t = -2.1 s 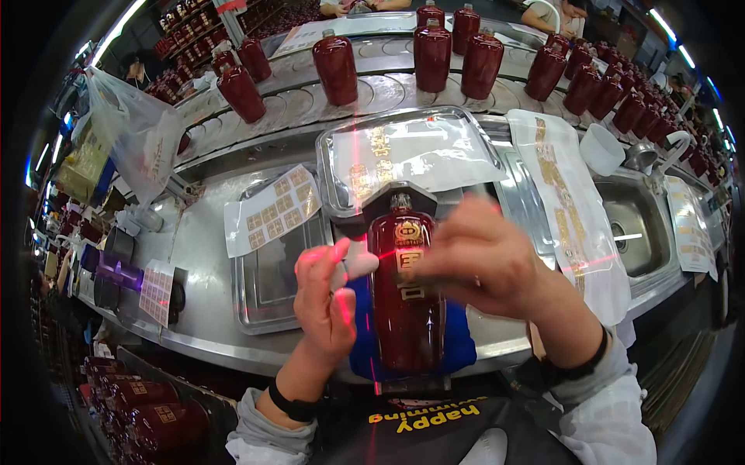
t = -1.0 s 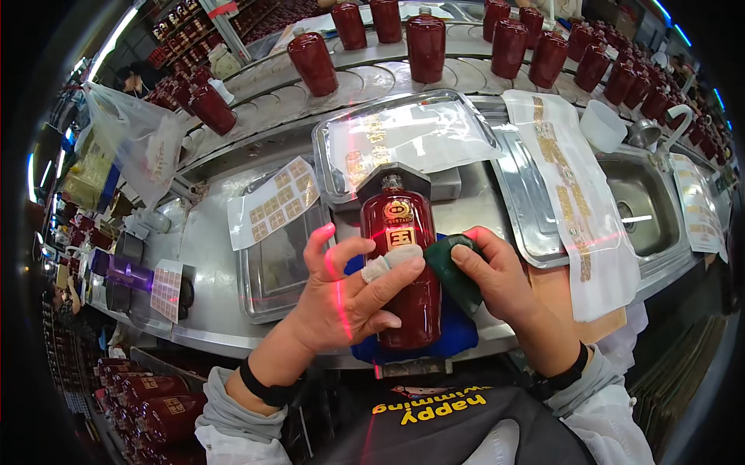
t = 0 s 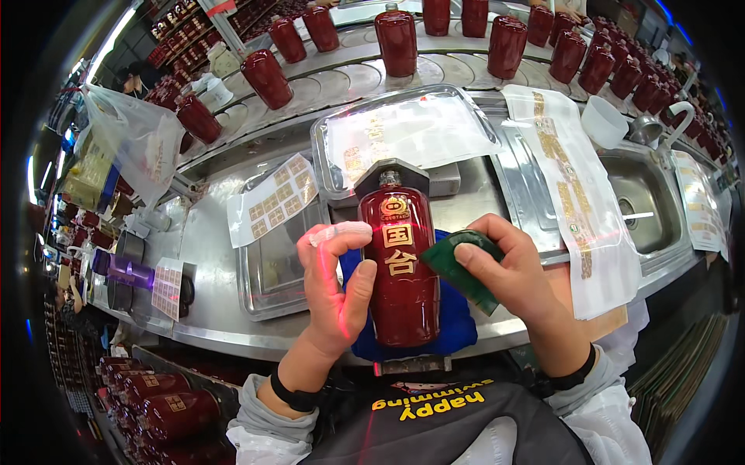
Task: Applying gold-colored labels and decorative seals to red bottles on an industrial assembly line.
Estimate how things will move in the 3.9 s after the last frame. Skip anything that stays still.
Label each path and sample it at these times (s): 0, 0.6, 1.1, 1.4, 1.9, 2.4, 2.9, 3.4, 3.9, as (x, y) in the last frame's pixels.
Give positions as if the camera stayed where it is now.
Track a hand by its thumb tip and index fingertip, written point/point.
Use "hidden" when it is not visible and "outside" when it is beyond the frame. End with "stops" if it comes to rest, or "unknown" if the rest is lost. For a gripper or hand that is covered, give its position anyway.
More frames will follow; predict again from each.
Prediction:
green plastic scraper: (461, 267) (459, 260) (455, 267) (478, 239) (445, 229) (443, 230) (446, 233) (448, 235) hidden
left hand: (374, 263)/(366, 241) (379, 270)/(371, 255) (402, 288)/(384, 255) (401, 273)/(396, 260) (395, 280)/(389, 261) (390, 270)/(388, 264) (387, 275)/(390, 266) (388, 277)/(392, 266) (390, 294)/(392, 263)
right hand: (458, 251)/(463, 247) (459, 242)/(462, 237) (451, 249)/(453, 245) (467, 246)/(462, 226) (424, 267)/(418, 252) (424, 268)/(424, 254) (431, 269)/(426, 255) (439, 266)/(432, 253) (449, 278)/(417, 255)

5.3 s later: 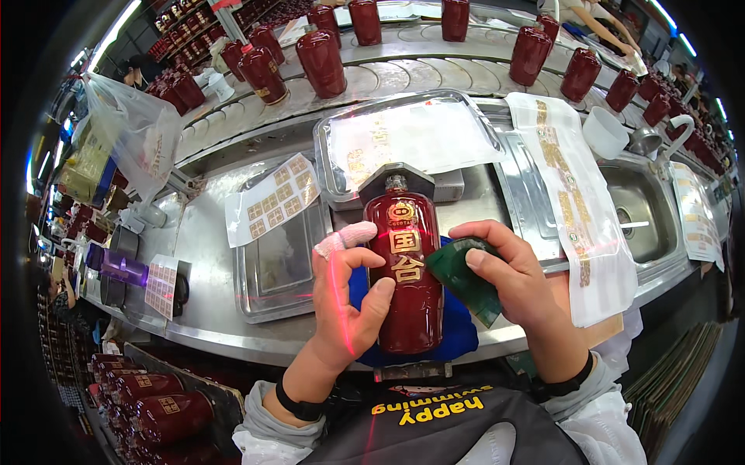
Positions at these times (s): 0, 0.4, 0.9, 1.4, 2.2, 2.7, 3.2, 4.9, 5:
green plastic scraper: (464, 276) (456, 280) (463, 242) (446, 265) (416, 304) (450, 230) (454, 231) hidden hidden
left hand: (389, 283)/(375, 262) (404, 285)/(400, 264) (394, 289)/(394, 283) (398, 265)/(373, 241) (396, 325)/(375, 254) (422, 305)/(413, 232) (394, 282)/(381, 219) (373, 336)/(368, 280) (371, 335)/(366, 280)
right hand: (468, 255)/(451, 234) (465, 259)/(445, 238) (468, 278)/(442, 241) (454, 288)/(418, 267) (435, 309)/(424, 290) (459, 210)/(454, 204) (447, 227)/(448, 208) (591, 202)/(577, 193) (589, 200)/(575, 191)

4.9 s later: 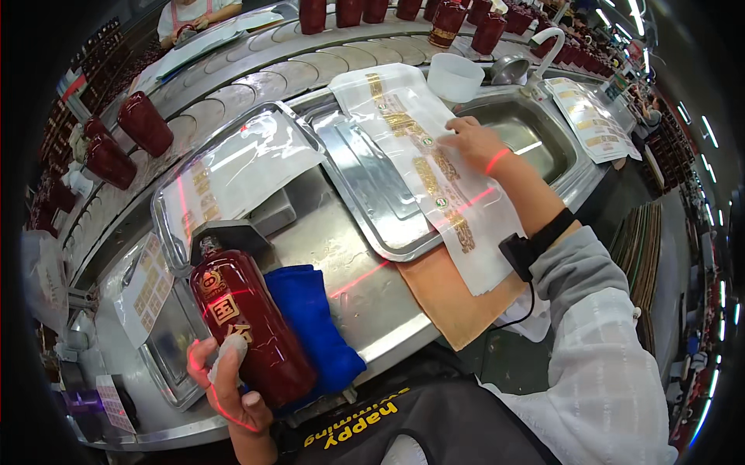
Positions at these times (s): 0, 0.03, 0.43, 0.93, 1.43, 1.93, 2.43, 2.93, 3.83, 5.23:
green plastic scraper: hidden hidden hidden hidden hidden hidden (471, 168) hidden hidden (420, 245)
gold band decal with green seal: (433, 186) (433, 186) (433, 186) (433, 186) (439, 195) (444, 187) (442, 194) (444, 183) (412, 211) (383, 294)
left hand: (256, 396)/(230, 345) (254, 396)/(228, 346) (245, 395)/(218, 343) (251, 394)/(215, 339) (246, 388)/(209, 339) (249, 390)/(211, 342) (341, 351)/(335, 313) (401, 313)/(398, 283) (419, 202)/(421, 207) (376, 305)/(390, 241)
right hand: (459, 153)/(441, 150) (456, 153)/(438, 149) (461, 174)/(444, 166) (462, 186)/(451, 172) (461, 180)/(460, 176) (463, 161)/(461, 156) (474, 192)/(456, 177) (457, 171)/(454, 167) (460, 190)/(431, 184) (431, 282)/(430, 274)

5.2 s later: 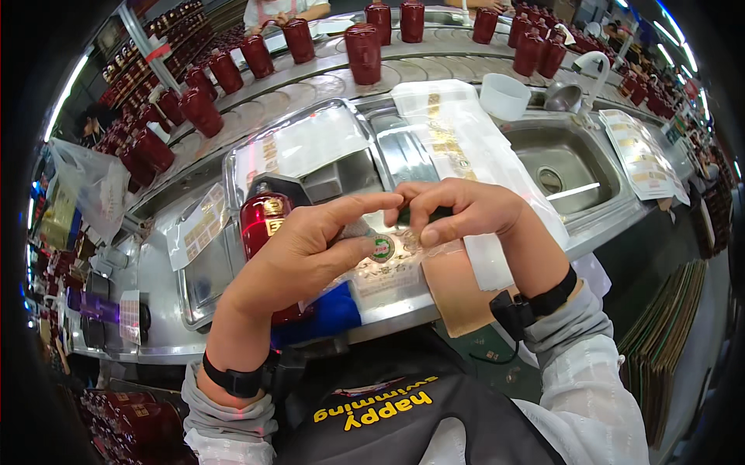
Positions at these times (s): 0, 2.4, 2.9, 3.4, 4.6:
red glass bottle with gold characters: (270, 244) (314, 236) (315, 235) (310, 242) (314, 242)
gold band decal with green seal: (383, 250) hidden (342, 223) (351, 219) (362, 234)
left hand: (369, 249)/(392, 203) (340, 301)/(287, 242) (341, 302)/(284, 245) (332, 302)/(283, 248) (340, 300)/(285, 251)

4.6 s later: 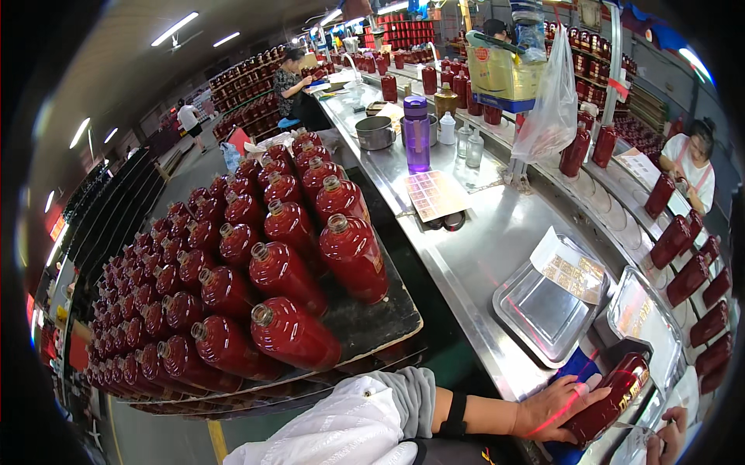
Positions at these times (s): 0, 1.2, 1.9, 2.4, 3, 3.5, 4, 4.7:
gold band decal with green seal: (634, 442) (637, 440) (628, 418) (598, 421) (596, 412) stops
left hand: (572, 440)/(605, 386) (559, 435)/(597, 382) (615, 412)/(638, 402) (591, 401)/(588, 404) (596, 387)/(583, 391) stops
right hand: (657, 435)/(656, 439) (647, 440)/(655, 440) (635, 434)/(644, 432) (612, 440)/(616, 442) (609, 426)/(609, 431) stops

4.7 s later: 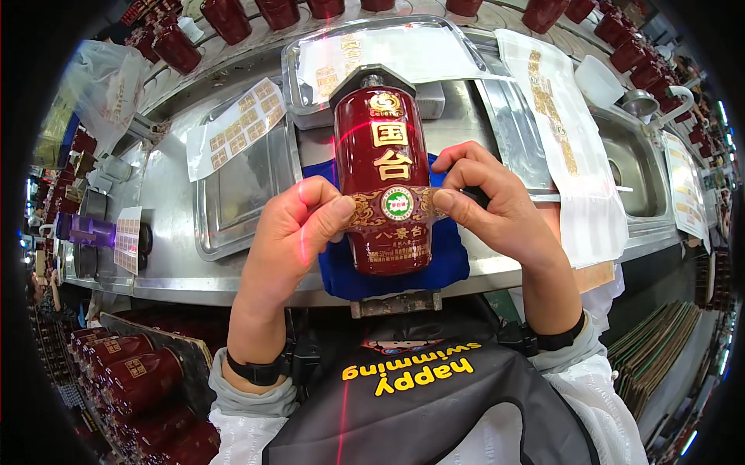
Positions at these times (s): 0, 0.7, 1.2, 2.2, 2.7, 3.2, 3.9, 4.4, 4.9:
left hand: (349, 199)/(344, 221) (340, 206)/(317, 170) (377, 234)/(334, 163) (382, 209)/(335, 150) (359, 233)/(330, 154) (383, 257)/(331, 161) (352, 260)/(317, 163) (364, 224)/(333, 156) (405, 269)/(347, 189)
right hand: (437, 201)/(450, 199) (444, 262)/(426, 214) (436, 280)/(420, 230) (424, 274)/(419, 208) (430, 270)/(420, 208) (450, 244)/(455, 190) (448, 257)/(437, 202) (432, 268)/(424, 205) (433, 270)/(427, 208)

